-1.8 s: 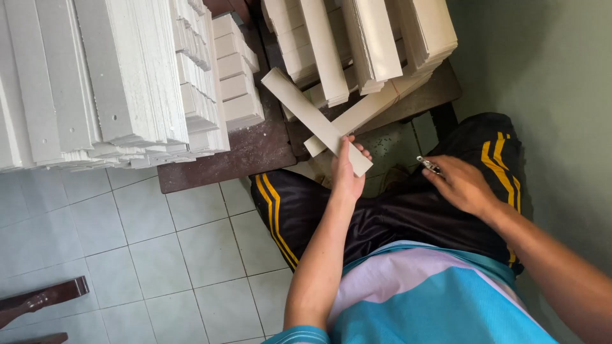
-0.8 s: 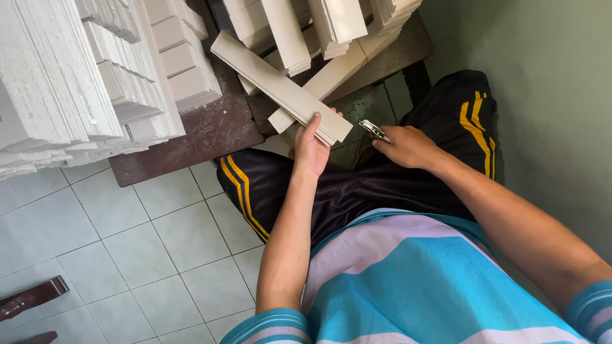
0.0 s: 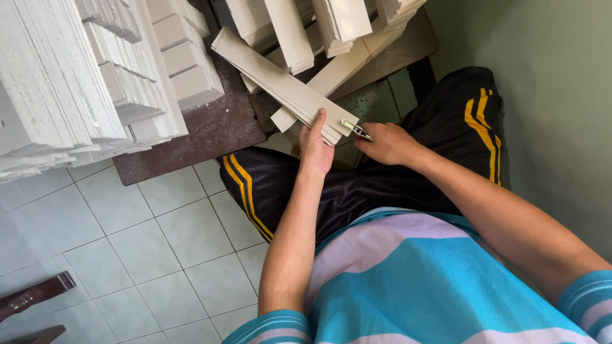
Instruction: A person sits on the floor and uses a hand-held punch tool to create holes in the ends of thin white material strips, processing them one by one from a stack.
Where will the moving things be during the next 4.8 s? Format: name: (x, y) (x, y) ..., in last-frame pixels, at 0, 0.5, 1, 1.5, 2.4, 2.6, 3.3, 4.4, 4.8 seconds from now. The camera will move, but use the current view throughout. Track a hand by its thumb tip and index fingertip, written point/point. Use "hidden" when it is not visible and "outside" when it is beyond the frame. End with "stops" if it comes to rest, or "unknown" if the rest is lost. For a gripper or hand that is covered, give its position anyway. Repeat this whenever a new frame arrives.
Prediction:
right hand: (356, 141)/(369, 145) (358, 145)/(359, 142) (367, 138)/(372, 138) (371, 138)/(381, 145) (351, 140)/(364, 147) (350, 139)/(360, 146) (359, 143)/(355, 142) (365, 142)/(377, 148) (356, 144)/(364, 152)

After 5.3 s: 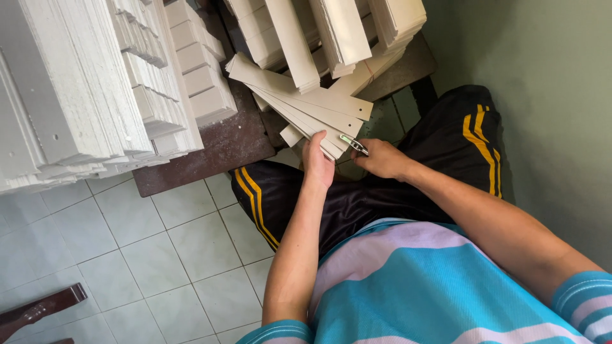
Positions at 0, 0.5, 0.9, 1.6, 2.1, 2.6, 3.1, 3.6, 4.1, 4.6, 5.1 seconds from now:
metal hand-held hole punch: (357, 145) (362, 135) (369, 142) (358, 148) (360, 143) (365, 138) (363, 145) (368, 149) (355, 145) (357, 142) (359, 138)
right hand: (355, 161)/(354, 160) (369, 144)/(376, 143) (367, 148)/(377, 152) (355, 155)/(365, 164) (358, 158)/(358, 155) (368, 152)/(367, 147) (362, 152)/(374, 161) (371, 156)/(381, 164) (355, 154)/(365, 159) (357, 156)/(358, 151) (365, 147)/(364, 136)

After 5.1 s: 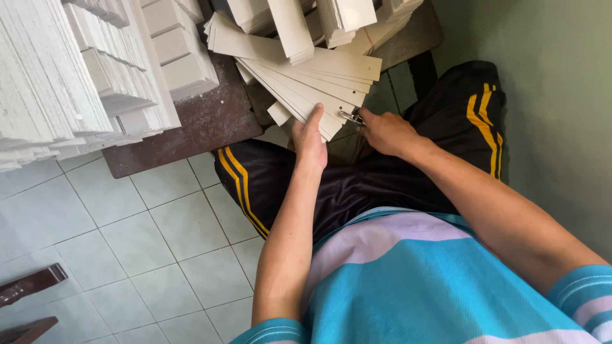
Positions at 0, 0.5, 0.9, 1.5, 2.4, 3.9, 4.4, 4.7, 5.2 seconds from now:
metal hand-held hole punch: (355, 118) (352, 130) (345, 126) (348, 124) (360, 127) (353, 124) (361, 122) (360, 131) (356, 133)
right hand: (361, 128)/(360, 116) (350, 140)/(362, 149) (342, 135)/(351, 143) (350, 139)/(346, 140) (358, 137)/(375, 142) (351, 136)/(357, 136) (358, 132)/(359, 133) (357, 140)/(368, 145) (354, 138)/(364, 150)

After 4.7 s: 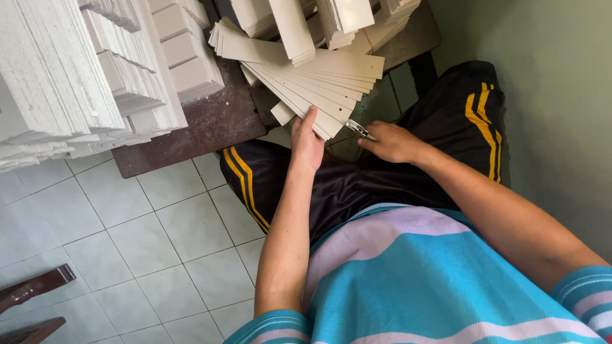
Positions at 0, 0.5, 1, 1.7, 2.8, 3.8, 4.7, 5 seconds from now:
metal hand-held hole punch: (361, 131) (357, 132) (349, 129) (352, 120) (350, 131) (349, 127) (358, 132) (350, 134)
right hand: (358, 140)/(369, 144) (355, 138)/(366, 149) (345, 143)/(346, 145) (357, 132)/(366, 129) (347, 141)/(360, 149) (352, 145)/(351, 146) (356, 141)/(367, 144) (349, 141)/(358, 153)

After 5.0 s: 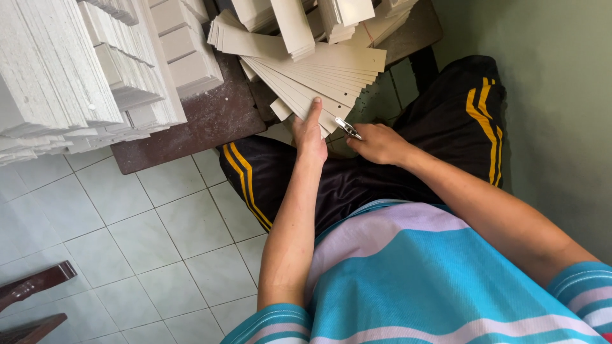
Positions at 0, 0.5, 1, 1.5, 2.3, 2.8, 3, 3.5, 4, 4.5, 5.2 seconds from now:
left hand: (319, 104)/(308, 105) (314, 94)/(308, 95) (310, 101)/(308, 99) (315, 105)/(309, 105) (317, 100)/(309, 102) (311, 98)/(309, 97) (312, 100)/(309, 100) (313, 107)/(308, 107) (305, 101)/(305, 96) (306, 109)/(302, 107) (310, 105)/(306, 102)
right hand: (349, 136)/(358, 148) (344, 143)/(349, 145) (349, 140)/(350, 142) (353, 127)/(362, 130) (342, 141)/(346, 148) (347, 144)/(343, 143) (348, 143)/(343, 142) (351, 135)/(351, 129) (353, 137)/(369, 141) (347, 140)/(357, 150) (343, 141)/(344, 142)

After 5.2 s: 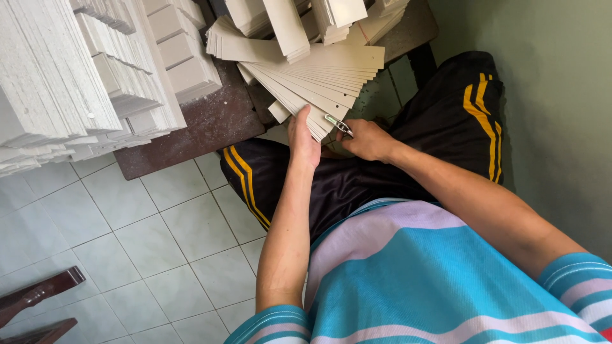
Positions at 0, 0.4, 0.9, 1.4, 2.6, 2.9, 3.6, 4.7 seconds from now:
right hand: (342, 141)/(343, 142) (345, 143)/(340, 142) (351, 136)/(354, 132) (345, 135)/(357, 135) (343, 142)/(339, 141) (347, 135)/(356, 135) (348, 135)/(359, 138) (337, 144)/(335, 143)

